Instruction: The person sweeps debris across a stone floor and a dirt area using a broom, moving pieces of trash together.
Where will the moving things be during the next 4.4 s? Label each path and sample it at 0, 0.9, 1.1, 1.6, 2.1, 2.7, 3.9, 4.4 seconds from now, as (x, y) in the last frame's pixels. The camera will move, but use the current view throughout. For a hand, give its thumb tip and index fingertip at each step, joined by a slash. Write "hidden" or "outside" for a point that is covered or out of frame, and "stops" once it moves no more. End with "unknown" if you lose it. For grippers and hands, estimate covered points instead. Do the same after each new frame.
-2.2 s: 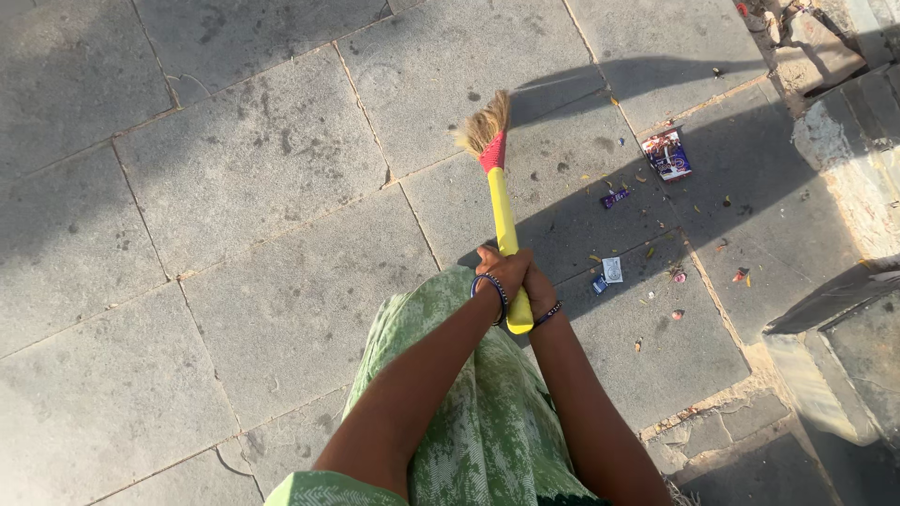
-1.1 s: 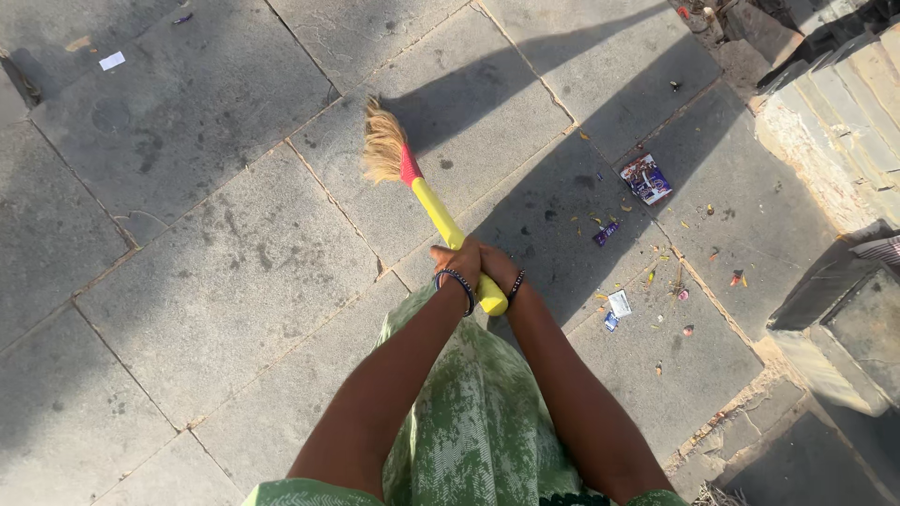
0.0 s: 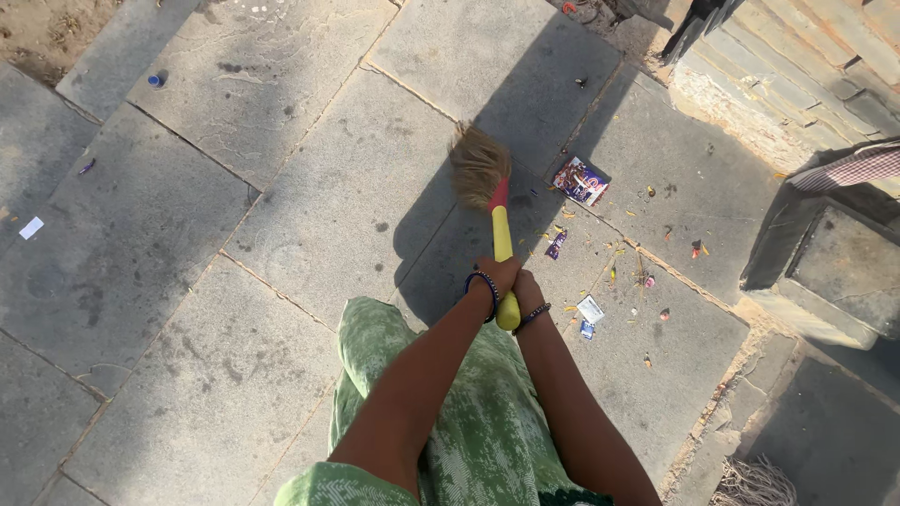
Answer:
grass broom with yellow and red handle: (499, 218) (550, 158) (573, 102) (495, 77) (565, 11) (608, 7) (562, 161) (553, 90)
large purple snack wrapper: (579, 181) (579, 181) (579, 181) (579, 181) (579, 181) (579, 181) (579, 181) (626, 52)
left hand: (518, 260)/(503, 268) (561, 189)/(526, 191) (564, 143)/(531, 147) (525, 110)/(497, 119) (559, 60)/(534, 77) (614, 43)/(585, 62) (518, 146)/(507, 145) (522, 97)/(504, 92)
right hand: (510, 263)/(497, 267) (550, 208)/(532, 209) (561, 160)/(532, 163) (522, 146)/(506, 154) (558, 83)/(538, 92) (602, 66)/(578, 77) (508, 148)/(510, 158) (497, 116)/(495, 124)

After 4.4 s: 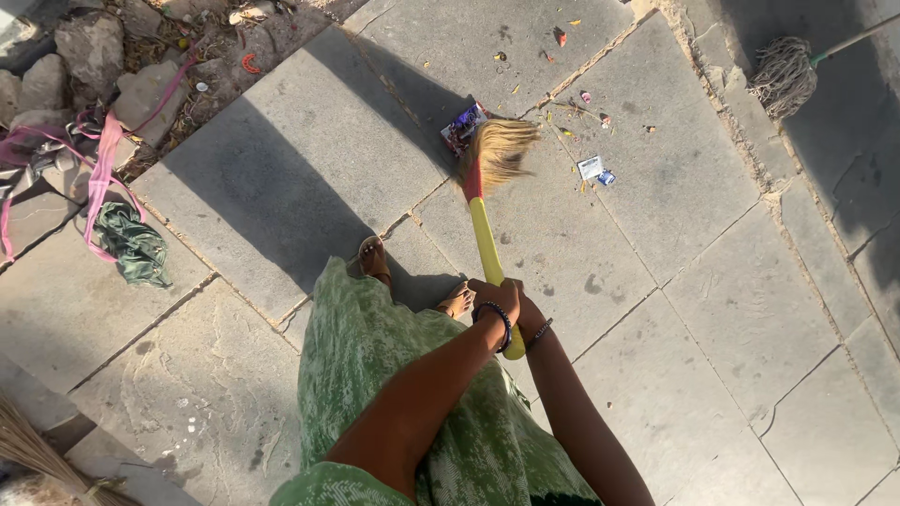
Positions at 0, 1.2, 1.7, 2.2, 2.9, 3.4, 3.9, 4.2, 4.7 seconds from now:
grass broom with yellow and red handle: (481, 225) (370, 167) (369, 165) (320, 140) (312, 179) (536, 242) (518, 359) (475, 314) (597, 348)
large purple snack wrapper: (463, 128) (268, 31) stops
left hand: (508, 282)/(482, 287) (420, 216)/(403, 224) (418, 241)/(397, 241) (396, 219)/(372, 220) (397, 246)/(371, 250) (523, 336)/(500, 317) (524, 403)/(505, 392) (510, 392)/(484, 387) (581, 424)/(557, 404)
right hand: (492, 291)/(490, 288) (424, 211)/(411, 231) (428, 230)/(414, 237) (396, 219)/(383, 219) (393, 250)/(385, 245) (505, 334)/(514, 318) (506, 407)/(504, 401) (499, 395)/(488, 394) (556, 416)/(560, 397)

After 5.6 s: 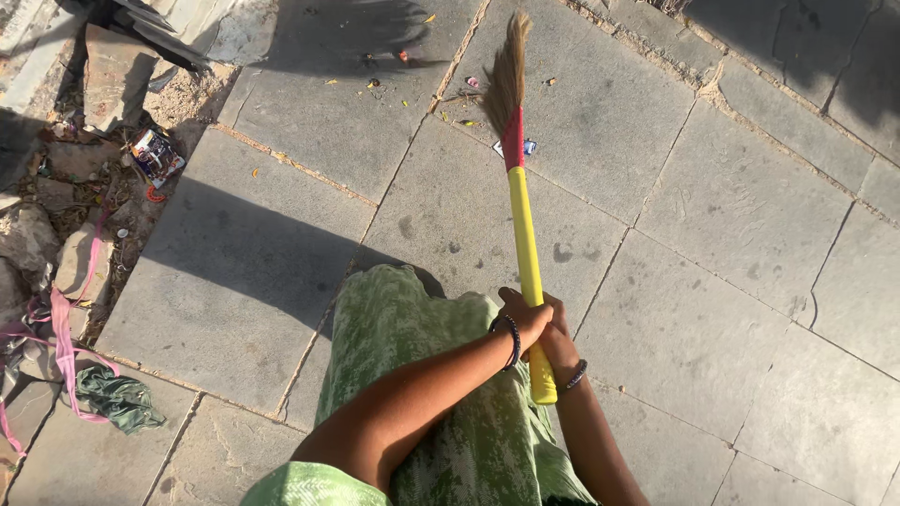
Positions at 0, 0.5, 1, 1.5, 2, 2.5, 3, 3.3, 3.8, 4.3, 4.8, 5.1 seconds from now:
grass broom with yellow and red handle: (522, 204) (506, 209) (592, 131) (557, 146) (539, 80) (440, 41) outside outside outside outside outside outside
small white packet: (501, 148) (464, 99) outside outside outside outside outside outside outside (218, 14) (161, 70) (217, 97)
small blue wrapper: (529, 146) (529, 146) (529, 146) (529, 146) (529, 146) (529, 146) (529, 146) (529, 146) (529, 146) (529, 146) (166, 105) (256, 146)
left hand: (546, 310)/(518, 301) (545, 269)/(519, 269) (649, 225)/(614, 230) (598, 196)/(572, 205) (613, 156)/(585, 167) (522, 92)/(502, 110) outside outside outside outside/(375, 0) (282, 2)/(290, 30) (284, 16)/(289, 41)
right hand: (523, 318)/(522, 304) (532, 281)/(531, 269) (627, 241)/(624, 218) (592, 197)/(587, 197) (601, 171)/(594, 152) (514, 95)/(507, 88) outside outside outside (396, 5)/outside outside (481, 50)/(486, 30)

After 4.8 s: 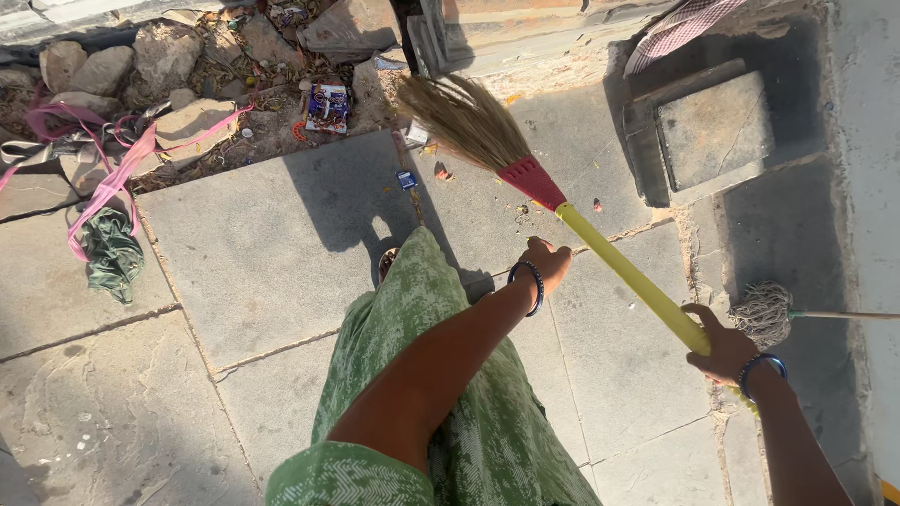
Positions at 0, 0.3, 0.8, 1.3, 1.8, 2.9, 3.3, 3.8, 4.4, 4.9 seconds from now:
grass broom with yellow and red handle: (584, 228) (626, 267) (514, 278) (546, 297) (447, 304) (342, 284) (381, 263) (336, 264) (364, 275) (470, 341)
small white packet: (418, 132) (345, 71) stops
small blue wrapper: (406, 180) (404, 179) (404, 179) (404, 179) (404, 179) (271, 185) (158, 189) (227, 163) stops
left hand: (566, 253)/(546, 250) (559, 260)/(538, 257) (570, 295)/(547, 288) (540, 316)/(519, 309) (473, 313)/(460, 308) (430, 293)/(420, 292) (436, 293)/(426, 290) (431, 288)/(420, 282) (445, 302)/(435, 298) (525, 360)/(513, 349)
right hand: (685, 360)/(684, 308) (647, 379)/(659, 361) (539, 375)/(540, 357) (585, 440)/(580, 407) (473, 402)/(479, 383) (401, 385)/(401, 369) (418, 404)/(417, 380) (384, 356)/(389, 361) (404, 379)/(411, 362) (490, 470)/(491, 445)

